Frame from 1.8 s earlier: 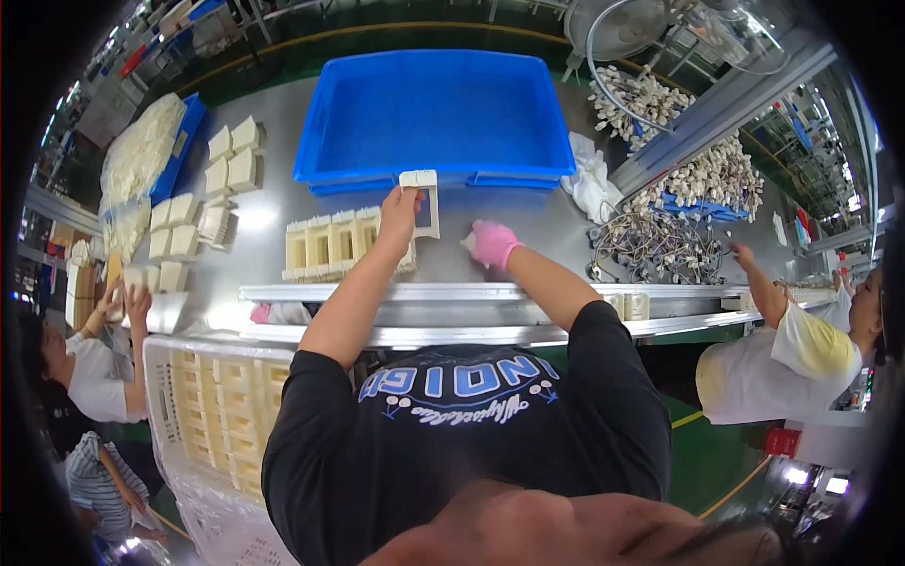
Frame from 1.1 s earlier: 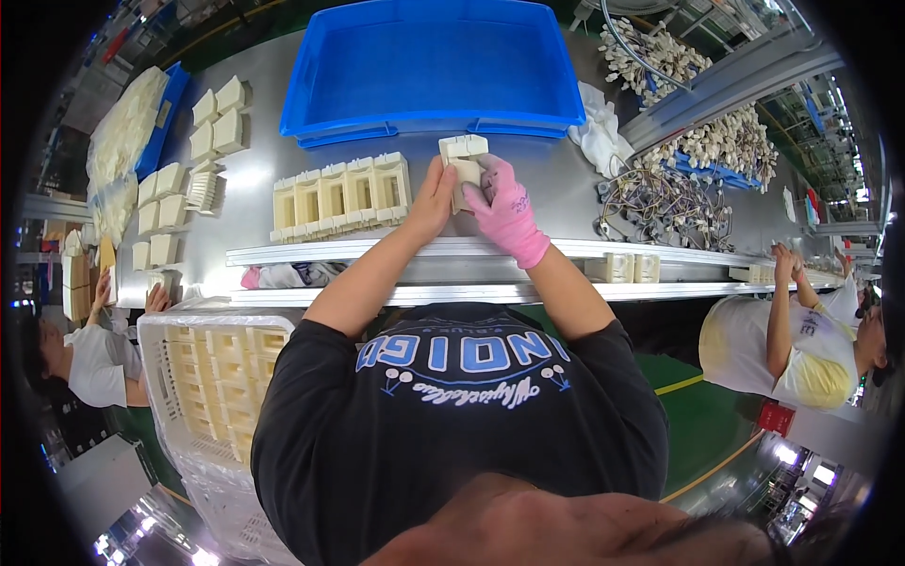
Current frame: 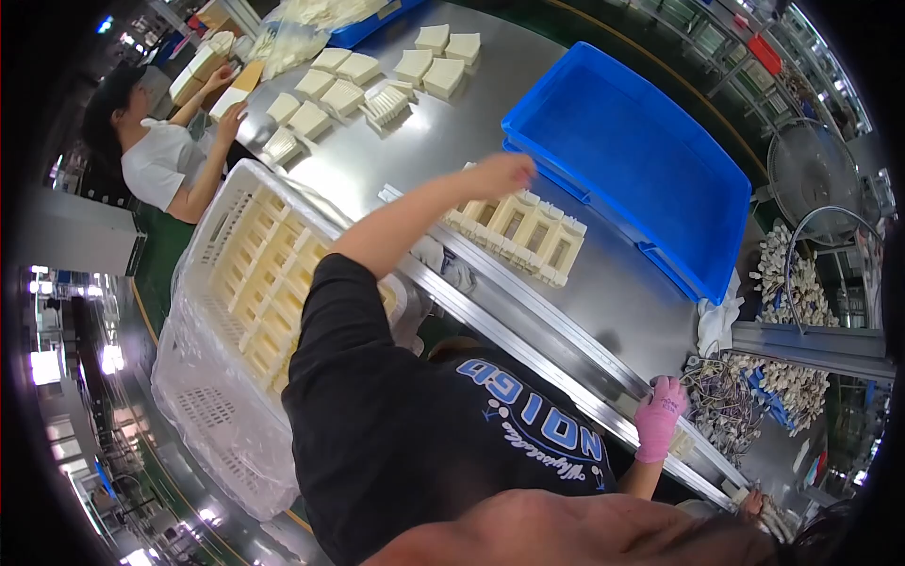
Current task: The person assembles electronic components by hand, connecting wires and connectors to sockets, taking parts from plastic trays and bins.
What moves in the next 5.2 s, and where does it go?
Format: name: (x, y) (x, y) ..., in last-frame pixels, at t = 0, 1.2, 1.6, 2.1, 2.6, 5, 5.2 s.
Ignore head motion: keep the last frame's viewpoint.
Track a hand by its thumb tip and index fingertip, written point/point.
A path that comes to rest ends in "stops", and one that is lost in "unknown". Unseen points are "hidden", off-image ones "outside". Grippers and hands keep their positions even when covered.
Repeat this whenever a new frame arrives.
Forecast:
cream plastic socket housing: (632, 409) hidden hidden (654, 416) stops
cream plastic socket housing: (561, 250) (561, 250) (561, 250) (561, 250) (561, 250) (601, 296) (622, 266)
stack of cream plastic plates: (386, 106) (394, 106) (416, 122) (608, 232) (622, 270) (652, 309) (652, 309)
cream plastic insert plate: hidden hidden hidden hidden hidden (628, 309) (654, 319)
left hand: (524, 185)/(529, 175) (377, 126)/(401, 85) (412, 143)/(401, 113) (589, 243)/(591, 220) (603, 284)/(596, 281) (612, 275)/(624, 266) (611, 250)/(617, 246)
right hand: (646, 395)/(654, 382) (547, 356)/(561, 323) (541, 340)/(556, 313) (606, 258)/(646, 248) (602, 270)/(620, 262) (636, 313)/(626, 293) (663, 321)/(650, 307)

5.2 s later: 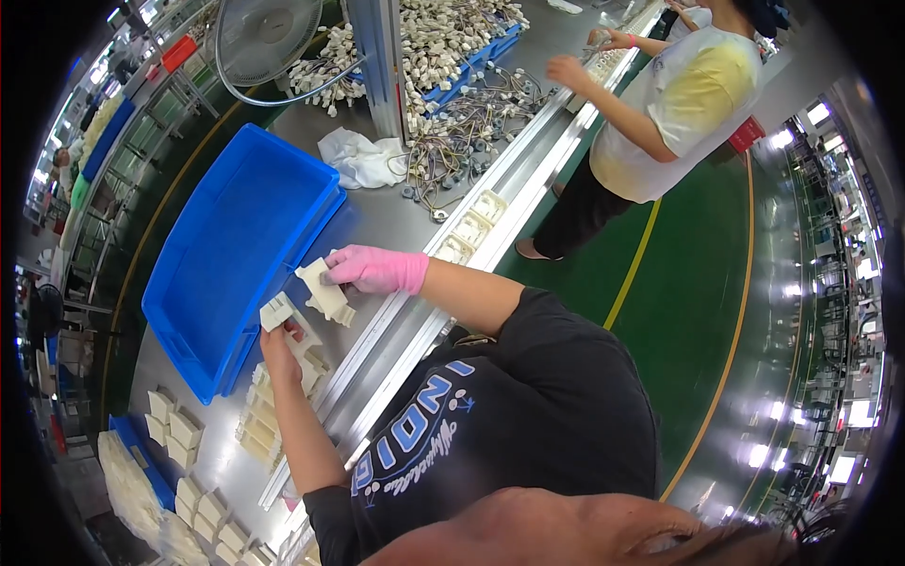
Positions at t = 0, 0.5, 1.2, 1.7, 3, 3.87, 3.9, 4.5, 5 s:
cream plastic socket housing: (286, 321) (297, 304) (282, 310) (283, 315) (461, 230) (465, 222) stops
cream plastic socket housing: (267, 382) (267, 382) (267, 382) (267, 382) (299, 368) (305, 310) (305, 311) (296, 305) (302, 309)
cream plastic insert plate: (325, 290) (319, 301) (313, 307) (311, 310) hidden hidden hidden hidden hidden
cream plastic insert plate: hidden hidden hidden hidden (330, 309) (340, 282) (340, 287) (321, 299) (324, 298)
left hand: (285, 315)/(285, 304) (309, 305)/(311, 293) (293, 304)/(297, 287) (295, 310)/(298, 290) (295, 346)/(282, 334) (301, 301)/(307, 300) (304, 300)/(307, 298) (302, 305)/(305, 289) (319, 300)/(317, 289)
right hand: (323, 283)/(315, 293) (328, 309)/(317, 282) (322, 309)/(305, 281) (323, 309)/(304, 284) (413, 258)/(407, 241) (326, 278)/(335, 275) (328, 285)/(339, 285) (321, 308)/(308, 283) (331, 312)/(312, 295)

